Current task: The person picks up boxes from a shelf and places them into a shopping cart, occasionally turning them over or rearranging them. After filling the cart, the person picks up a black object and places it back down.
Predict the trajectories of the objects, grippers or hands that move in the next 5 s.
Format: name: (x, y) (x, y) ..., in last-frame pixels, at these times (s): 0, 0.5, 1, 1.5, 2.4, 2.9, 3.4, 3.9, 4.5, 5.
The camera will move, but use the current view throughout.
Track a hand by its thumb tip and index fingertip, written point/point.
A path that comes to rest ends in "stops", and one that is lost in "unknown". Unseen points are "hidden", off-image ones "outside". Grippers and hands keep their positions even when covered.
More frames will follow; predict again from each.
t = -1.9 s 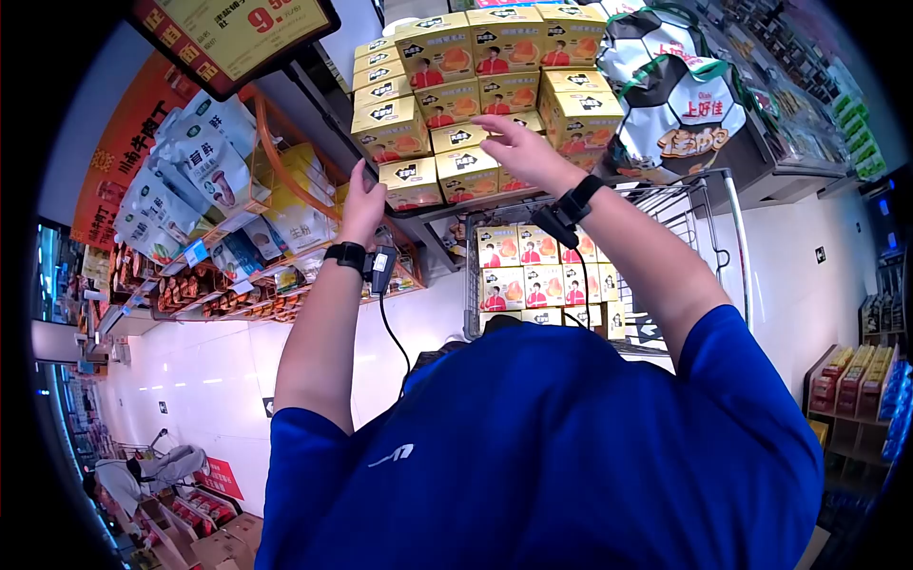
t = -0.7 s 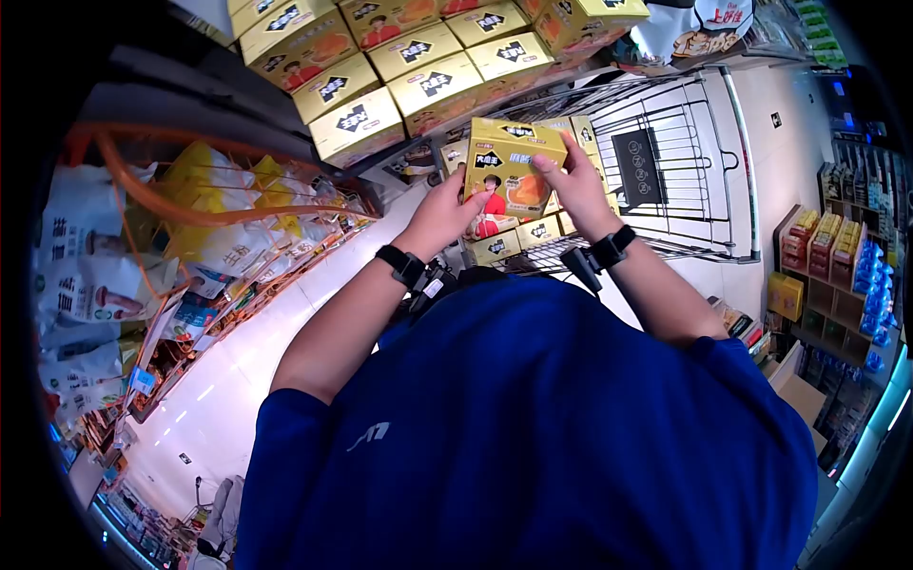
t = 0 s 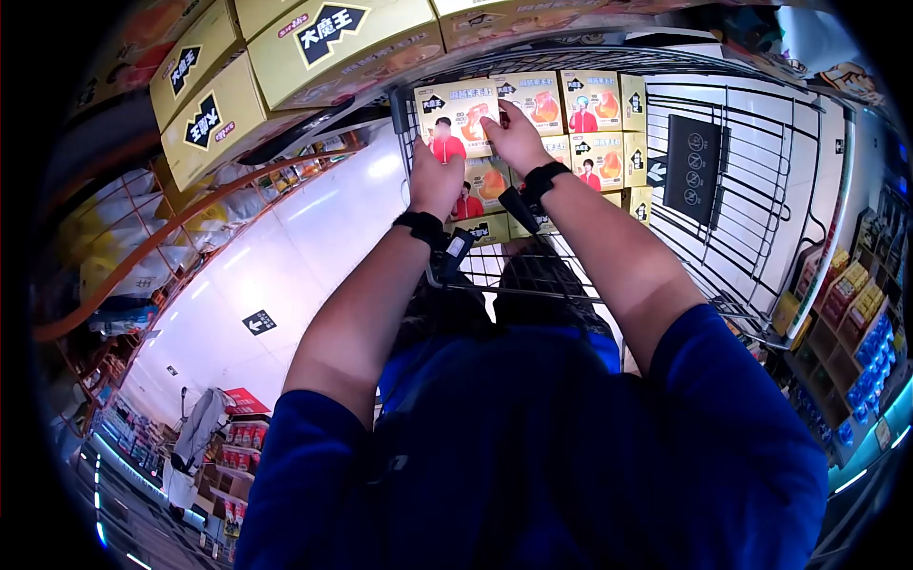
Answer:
yellow snack box: hidden hidden hidden hidden hidden (488, 210) (476, 197) stops
yellow snack box: (214, 125) (214, 125) (210, 130) (206, 157) (215, 146) stops
left hand: (451, 147)/(433, 129) (385, 155)/(393, 144) (172, 158)/(216, 137) (199, 180)/(201, 148) unknown
right hand: (481, 120)/(492, 104) (522, 101)/(526, 76) (271, 165)/(291, 104) (258, 184)/(267, 112) unknown

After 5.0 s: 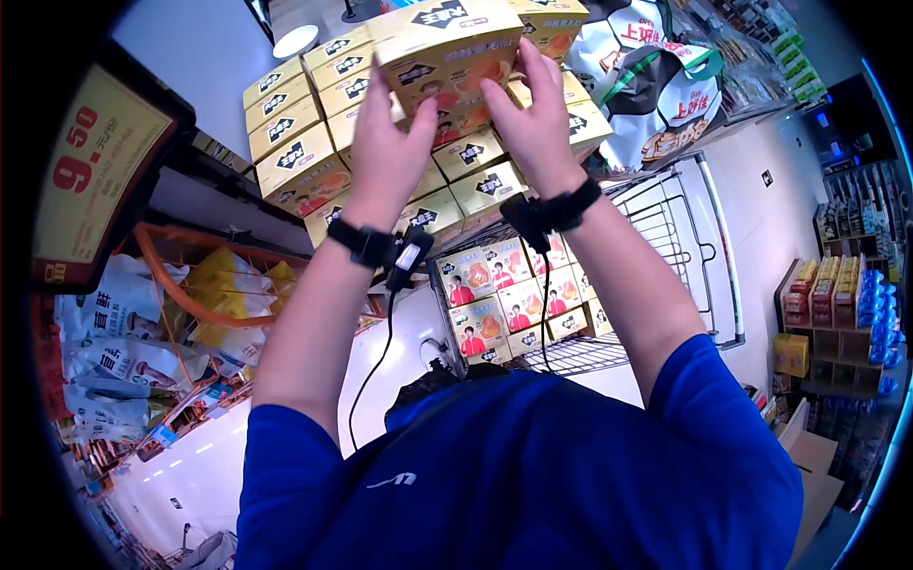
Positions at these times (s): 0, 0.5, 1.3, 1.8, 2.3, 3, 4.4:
yellow snack box: (449, 68) (526, 297) (509, 260) stops
yellow snack box: (549, 24) hidden hidden hidden hidden (547, 34) (534, 308)
left hand: (433, 97)/(383, 54) (507, 306)/(502, 281) (490, 278)/(486, 275) (491, 344)/(488, 333) (499, 342)/(493, 332) (508, 45)/(481, 16) (525, 317)/(520, 309)
right hand: (483, 87)/(516, 36) (543, 303)/(550, 271) (518, 262)/(530, 252) (526, 289)/(529, 300) (519, 309)/(522, 314) (590, 43)/(600, 19) (540, 300)/(545, 294)

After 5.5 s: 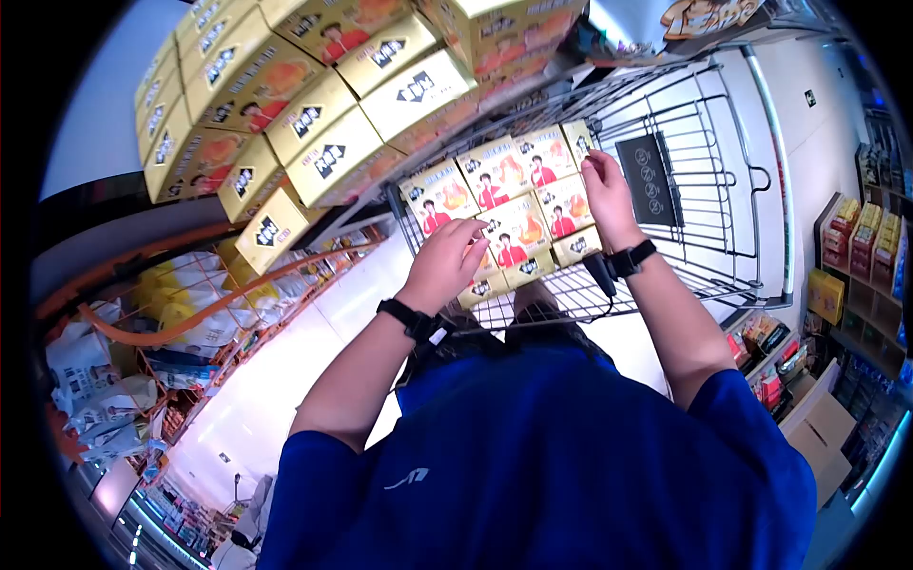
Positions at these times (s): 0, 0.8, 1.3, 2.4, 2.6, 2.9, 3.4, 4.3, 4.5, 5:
yellow snack box: (514, 20) (530, 8) (633, 216) (641, 237) (637, 247) stops
yellow snack box: outside outside outside outside outside outside (452, 1) (541, 171) (581, 205) (634, 192)
left hand: (485, 240)/(481, 226) (518, 84)/(448, 17) (609, 238)/(616, 183) (520, 255)/(523, 248) (501, 240)/(503, 235) (423, 202)/(429, 182) (404, 207)/(407, 183) (516, 206)/(467, 114) (561, 203)/(538, 147) (615, 180)/(623, 158)
right hand: (583, 159)/(587, 152) (580, 8)/outside (645, 245)/(659, 208) (647, 239)/(670, 237) (656, 204)/(670, 210) (607, 114)/(615, 106) (498, 12)/outside (568, 197)/(601, 79) (607, 210)/(619, 175) (627, 204)/(646, 208)

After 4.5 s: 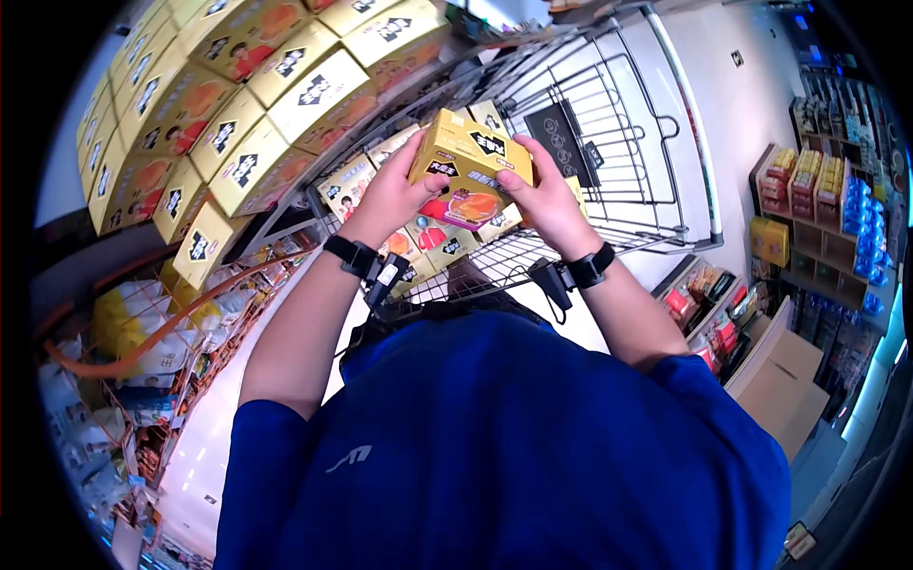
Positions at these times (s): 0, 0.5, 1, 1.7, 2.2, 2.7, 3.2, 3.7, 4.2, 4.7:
yellow snack box: (471, 171) (543, 158) (540, 160) (548, 154) stops
yellow snack box: (399, 40) (399, 40) (399, 40) (399, 40) (399, 40) (420, 63) (493, 123) (515, 111) stops
left hand: (450, 172)/(428, 127) (521, 151)/(529, 129) (524, 155)/(526, 135) (515, 147)/(512, 131) (402, 112)/(379, 92) (401, 123)/(370, 97) (493, 149)/(468, 100) (519, 102)/(496, 94) (527, 98)/(505, 99) (465, 123)/(465, 126)
right hand: (497, 172)/(511, 140) (537, 171)/(558, 173) (536, 173)/(566, 172) (534, 171)/(542, 156) (438, 59)/(448, 39) (441, 62)/(457, 46) (533, 145)/(521, 144) (514, 131)/(518, 128) (512, 142)/(506, 144) (516, 137)/(507, 136)

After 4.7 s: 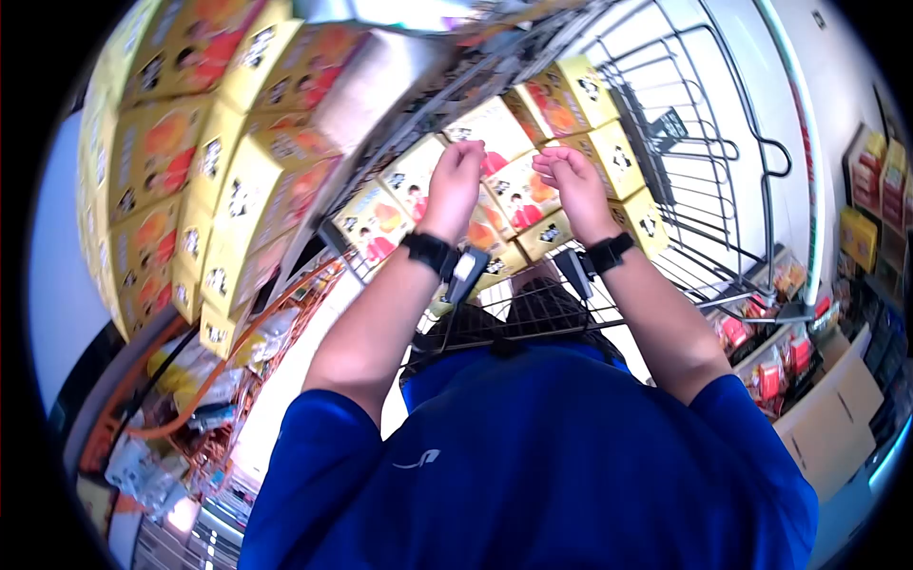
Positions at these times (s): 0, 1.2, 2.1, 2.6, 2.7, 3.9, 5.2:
yellow snack box: (278, 185) (371, 262) (567, 269) (574, 264) (566, 256) (562, 248) (562, 248)
yellow snack box: (242, 271) (242, 271) (242, 271) (242, 271) (242, 271) (242, 271) (525, 158)
left hand: (476, 144)/(481, 142) (357, 327)/(315, 283) (550, 288)/(538, 270) (562, 275)/(548, 260) (556, 272)/(542, 263) (355, 281)/(359, 263) (491, 206)/(479, 186)
right hand: (552, 153)/(541, 150) (379, 307)/(389, 242) (578, 271)/(588, 232) (591, 261)/(593, 246) (582, 254)/(583, 237) (438, 258)/(437, 226) (508, 162)/(517, 137)

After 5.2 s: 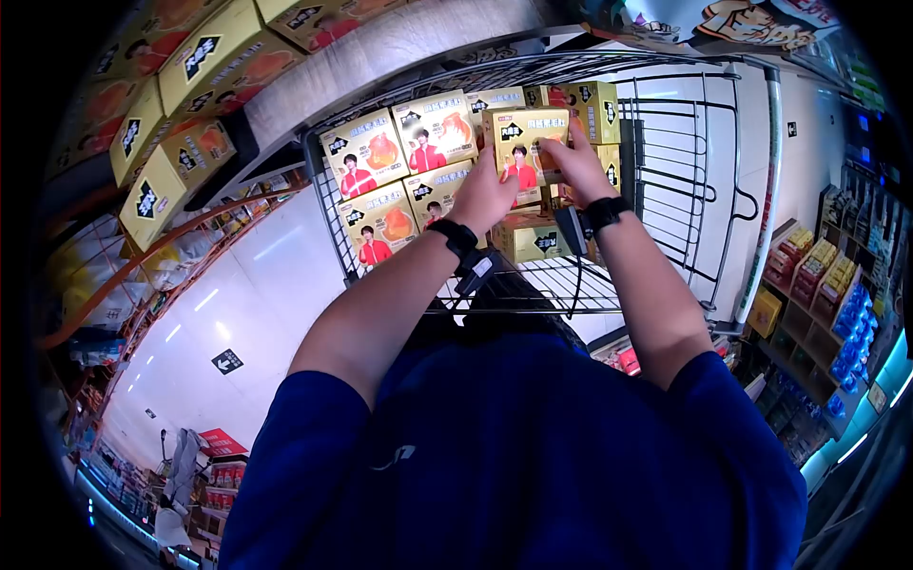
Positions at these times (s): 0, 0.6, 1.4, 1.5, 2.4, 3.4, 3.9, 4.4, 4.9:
yellow snack box: (526, 147) (498, 121) (488, 118) stops
yellow snack box: (174, 182) (174, 182) (167, 181) (170, 179) (549, 179) (512, 187) stops
yellow snack box: (221, 64) (221, 64) (221, 64) (221, 64) (221, 64) (221, 64) (221, 64) (208, 75) (332, 211)
left hand: (515, 169)/(504, 149) (423, 157)/(426, 149) (178, 219)/(156, 201) (178, 219)/(160, 201) (523, 183)/(511, 185) (378, 177)/(385, 179) (156, 197)/(148, 174) (197, 135)/(180, 118) (316, 233)/(287, 199)
right hand: (544, 138)/(550, 123) (520, 118)/(529, 104) (201, 207)/(186, 139) (201, 210)/(187, 142) (576, 176)/(584, 153) (541, 166)/(543, 148) (326, 89)/(336, 38) (247, 78)/(282, 27) (376, 226)/(395, 150)

